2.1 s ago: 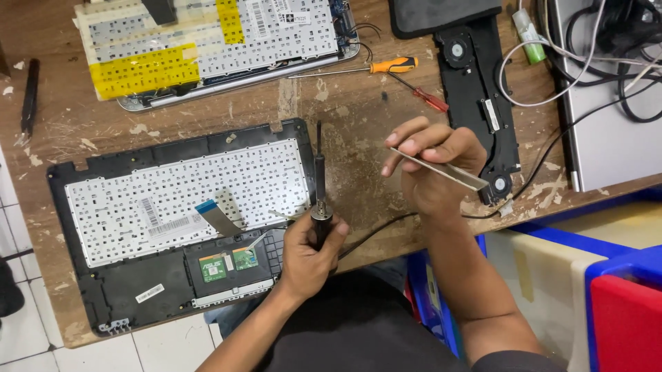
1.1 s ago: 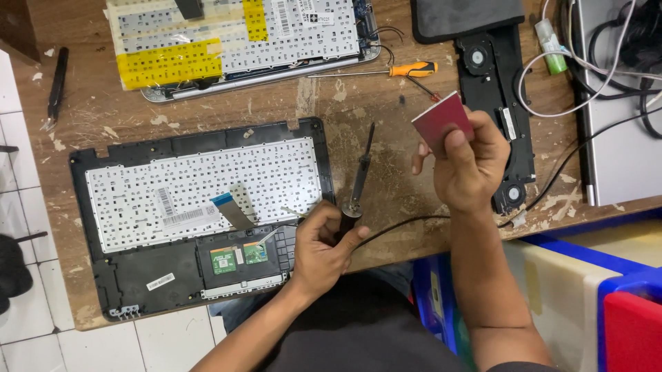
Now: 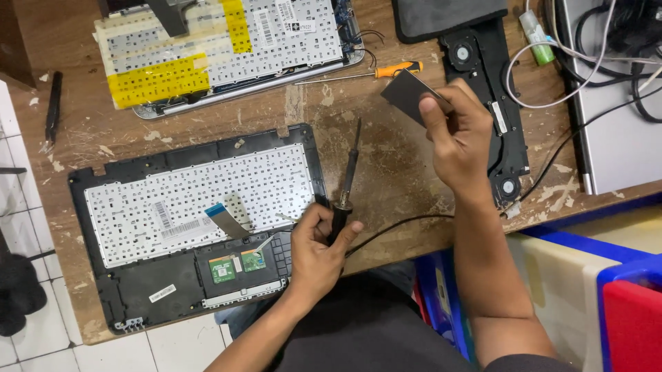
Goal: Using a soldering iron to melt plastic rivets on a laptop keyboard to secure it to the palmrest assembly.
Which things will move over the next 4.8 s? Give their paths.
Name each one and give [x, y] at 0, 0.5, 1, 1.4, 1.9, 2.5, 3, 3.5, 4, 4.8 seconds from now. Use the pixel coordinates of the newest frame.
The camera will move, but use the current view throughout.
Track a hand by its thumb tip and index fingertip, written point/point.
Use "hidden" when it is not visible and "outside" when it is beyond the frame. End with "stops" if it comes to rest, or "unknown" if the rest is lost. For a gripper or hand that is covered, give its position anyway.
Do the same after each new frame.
black soldering iron: [345, 193] [337, 191] [316, 188] [299, 185] [323, 148] [345, 119] [346, 115] stops
small beige abrasive card: [416, 98] [504, 76] [494, 96] stops
left hand: [358, 223]/[334, 231] [344, 220]/[348, 232] [315, 210]/[341, 198] [305, 204]/[323, 176] [321, 220]/[310, 173] [311, 229]/[315, 215] [315, 227]/[316, 214] [316, 227]/[319, 212] stops
right hand: [428, 94]/[419, 104] [505, 94]/[509, 69] [439, 135]/[450, 121] [326, 225]/[319, 202] [333, 189]/[330, 169] [370, 127]/[363, 110] [372, 125]/[367, 109] [376, 125]/[369, 104] [439, 97]/[439, 78] [530, 108]/[543, 99]

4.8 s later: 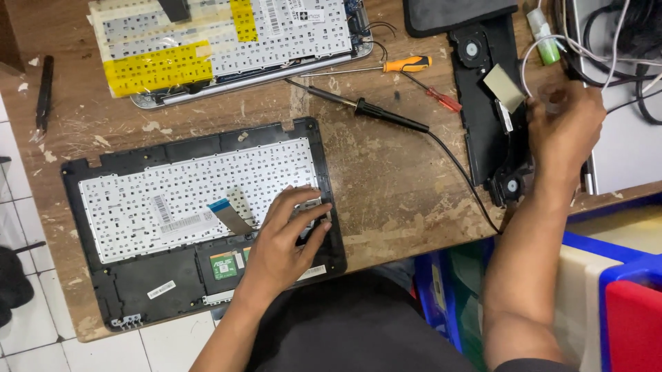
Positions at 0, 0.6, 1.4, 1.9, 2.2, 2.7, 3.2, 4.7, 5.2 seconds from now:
black soldering iron: [357, 105] [357, 105] [357, 105] [354, 108] [373, 106] [375, 90] [383, 108] [382, 105] [318, 138]
small beige abrasive card: [504, 88] [496, 82] [518, 44] stops
left hand: [330, 224]/[331, 205] [326, 225]/[323, 205] [324, 225]/[322, 206] [324, 222]/[325, 205] [321, 221]/[315, 198] [313, 194]/[286, 156] [320, 190]/[298, 142] [322, 200]/[307, 174] [394, 210]/[362, 140]
right hand: [538, 106]/[552, 98] [495, 90]/[506, 84] [504, 68]/[519, 48] [385, 126]/[380, 106] [410, 117]/[402, 101] [404, 90]/[409, 74] [408, 92]/[416, 95] [408, 72]/[425, 96] [357, 121]/[349, 125]

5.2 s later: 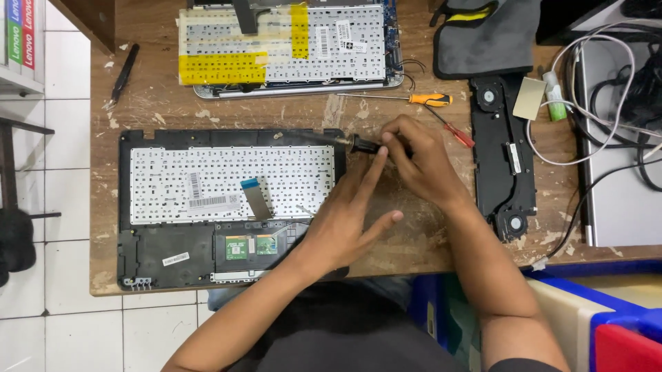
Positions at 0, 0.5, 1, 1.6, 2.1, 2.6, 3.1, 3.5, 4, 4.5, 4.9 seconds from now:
black soldering iron: [348, 143] [331, 157] [330, 166] [339, 152] [347, 139] [310, 128] [306, 125] [340, 117] [362, 119] stops
black laptop palmrest with white-backed keyboard: [233, 208] [233, 208] [233, 208] [233, 208] [233, 208] [233, 208] [259, 204] [269, 202] [277, 202] [277, 207] [277, 211]
left hand: [406, 211]/[388, 145] [403, 205]/[375, 129] [402, 215]/[383, 139] [396, 215]/[382, 144] [353, 286]/[367, 223] [269, 264]/[253, 206] [308, 278]/[303, 208] [314, 271]/[312, 206] [254, 141]/[254, 124] [269, 133]/[267, 132] [264, 128]/[264, 130]
right hand: [384, 134]/[376, 137] [391, 179]/[398, 172] [401, 187]/[395, 163] [388, 165]/[377, 139] [396, 143]/[382, 137] [348, 120]/[345, 124] [343, 112]/[331, 116] [371, 101]/[360, 106] [398, 103]/[382, 110] stops

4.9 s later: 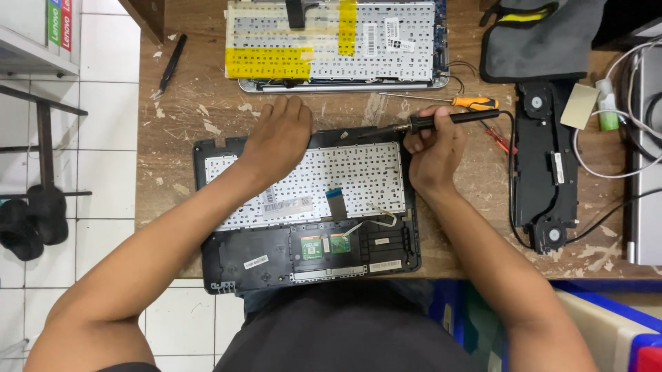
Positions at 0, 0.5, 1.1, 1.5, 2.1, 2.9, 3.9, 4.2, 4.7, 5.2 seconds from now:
black soldering iron: [411, 125] [410, 128] [415, 129] [413, 139] [408, 144] stops
left hand: [302, 126]/[301, 127] [304, 144]/[303, 142] [327, 156]/[319, 144] [325, 153]/[335, 137] [322, 160]/[335, 143] [321, 158]/[335, 145] [322, 154]/[333, 140] [321, 151]/[333, 137] [321, 153]/[332, 139] [325, 156]/[335, 141]
right hand: [444, 108]/[422, 114] [443, 110]/[422, 116] [454, 113]/[433, 119] [442, 117]/[426, 128] [434, 124]/[419, 135] [431, 127]/[417, 138] [429, 127]/[418, 138] [433, 127]/[419, 138] [438, 124]/[423, 135] [431, 125]/[416, 136]

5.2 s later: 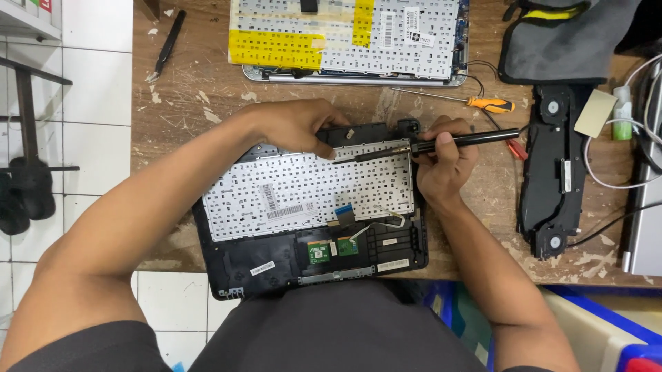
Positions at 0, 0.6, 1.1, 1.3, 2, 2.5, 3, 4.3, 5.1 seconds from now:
black soldering iron: [418, 148] [421, 150] [421, 152] [420, 153] [423, 151] [428, 151] [408, 153] [416, 147] [431, 146]
black laptop palmrest with white-backed keyboard: [310, 206] [311, 206] [311, 205] [312, 205] [310, 207] [308, 205] [311, 206] [325, 203] [326, 203]
left hand: [334, 154]/[344, 137] [334, 153]/[347, 136] [329, 161]/[349, 133] [327, 162]/[349, 130] [328, 163]/[343, 133] [307, 154]/[339, 126] [311, 158]/[342, 132] [326, 154]/[341, 133] [326, 153]/[339, 134]
right hand: [448, 128]/[430, 137] [453, 132]/[437, 141] [450, 133]/[436, 143] [449, 133]/[435, 143] [454, 133]/[440, 142] [463, 135]/[448, 143] [438, 137]/[422, 145] [445, 131]/[431, 138] [463, 129]/[448, 138]

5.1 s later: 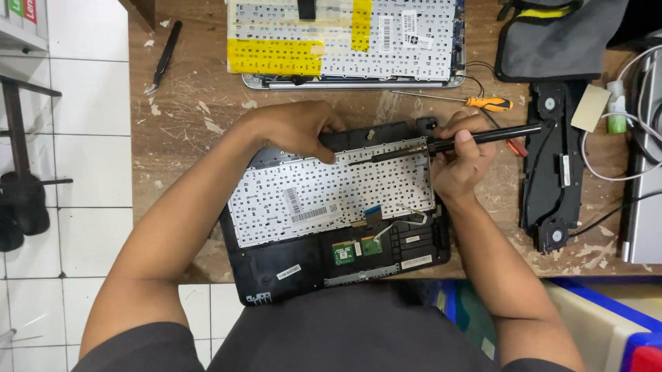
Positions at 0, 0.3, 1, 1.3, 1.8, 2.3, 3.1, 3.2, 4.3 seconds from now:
black soldering iron: [435, 147] [438, 149] [459, 130] [464, 130] [457, 133] [457, 137] [455, 136] stops
black laptop palmrest with white-backed keyboard: [333, 208] [333, 209] [362, 197] [367, 192] [377, 194] [380, 197] [392, 196] [390, 197] [383, 196]
left hand: [332, 158]/[342, 138] [334, 164]/[334, 154] [358, 158]/[349, 155] [356, 152]/[350, 151] [356, 159]/[347, 161] [353, 169]/[341, 173] [368, 167]/[359, 174] [367, 166]/[359, 172] [371, 166]/[374, 158]
right hand: [467, 129]/[452, 138] [473, 133]/[455, 141] [495, 111]/[473, 120] [492, 106]/[472, 119] [484, 112]/[463, 120] [486, 117]/[465, 124] [482, 114]/[458, 123] stops

